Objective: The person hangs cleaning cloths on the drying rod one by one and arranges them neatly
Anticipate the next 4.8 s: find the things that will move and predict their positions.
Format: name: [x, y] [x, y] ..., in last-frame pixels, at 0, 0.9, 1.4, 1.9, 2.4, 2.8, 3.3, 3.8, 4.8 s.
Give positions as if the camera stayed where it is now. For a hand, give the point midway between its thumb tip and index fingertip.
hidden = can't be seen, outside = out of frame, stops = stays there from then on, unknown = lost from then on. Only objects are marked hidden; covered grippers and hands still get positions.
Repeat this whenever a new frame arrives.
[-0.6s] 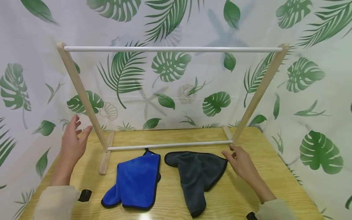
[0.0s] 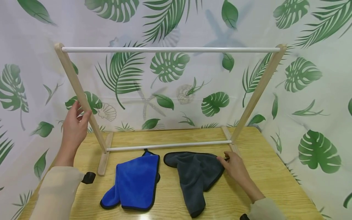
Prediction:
dark gray cloth with red underside: [194, 175] [194, 176] [194, 175] [195, 173] [197, 168] [201, 162] [211, 161] [215, 145] [213, 105]
right hand: [222, 151] [221, 156] [220, 158] [221, 150] [218, 139] [217, 131] [218, 123] [221, 109] [226, 67]

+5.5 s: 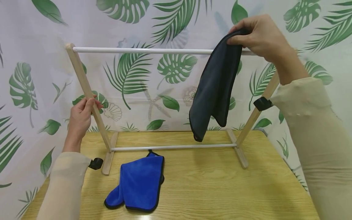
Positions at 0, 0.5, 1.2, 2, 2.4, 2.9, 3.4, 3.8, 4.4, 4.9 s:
dark gray cloth with red underside: [216, 86] [218, 87] [216, 87] [216, 87] [216, 87] [216, 87] [216, 87] [216, 87] [215, 89] [209, 87]
left hand: [110, 100] [110, 100] [110, 100] [110, 104] [140, 106] [173, 105] [189, 105] [195, 105] [196, 108] [178, 102]
right hand: [229, 47] [232, 48] [233, 52] [235, 55] stops

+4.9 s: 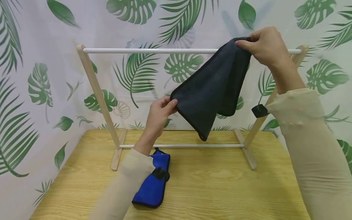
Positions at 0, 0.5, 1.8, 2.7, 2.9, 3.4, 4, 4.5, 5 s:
dark gray cloth with red underside: [215, 87] [202, 85] [191, 75] [191, 81] [192, 83] [192, 78] [192, 81] [192, 79] [194, 78]
left hand: [183, 101] [163, 77] [152, 42] [158, 57] [158, 57] [157, 54] [155, 52] [155, 56] [152, 52]

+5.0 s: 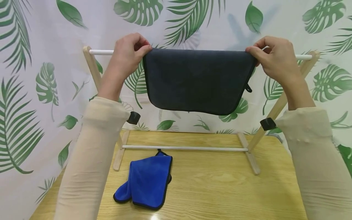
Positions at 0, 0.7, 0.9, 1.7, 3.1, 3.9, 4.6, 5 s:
left hand: [157, 54] [159, 56] [158, 55] [158, 58] [156, 54] [158, 58] [159, 56] [150, 64]
right hand: [249, 57] [249, 57] [248, 59] [248, 61] [250, 57] [251, 60] [257, 61] [257, 61]

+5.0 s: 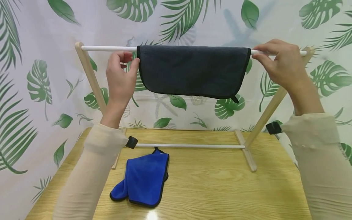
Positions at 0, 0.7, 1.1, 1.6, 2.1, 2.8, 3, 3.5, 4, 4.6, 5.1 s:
dark gray cloth with red underside: [193, 70] [193, 70] [192, 70] [187, 71] [167, 70] [146, 70] [143, 71] [135, 71] [138, 68] stops
left hand: [144, 61] [154, 60] [153, 60] [147, 61] [131, 59] [110, 59] [106, 59] [98, 61] [91, 61] [100, 61] unknown

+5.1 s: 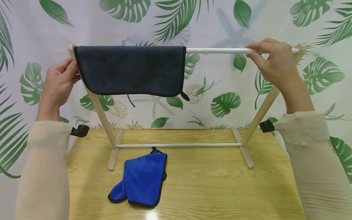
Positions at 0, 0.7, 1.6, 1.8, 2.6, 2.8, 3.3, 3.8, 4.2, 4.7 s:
right hand: [246, 57] [242, 74] [197, 124] [192, 130] [178, 149] [176, 151] [172, 154] [170, 154] [169, 153] [172, 150]

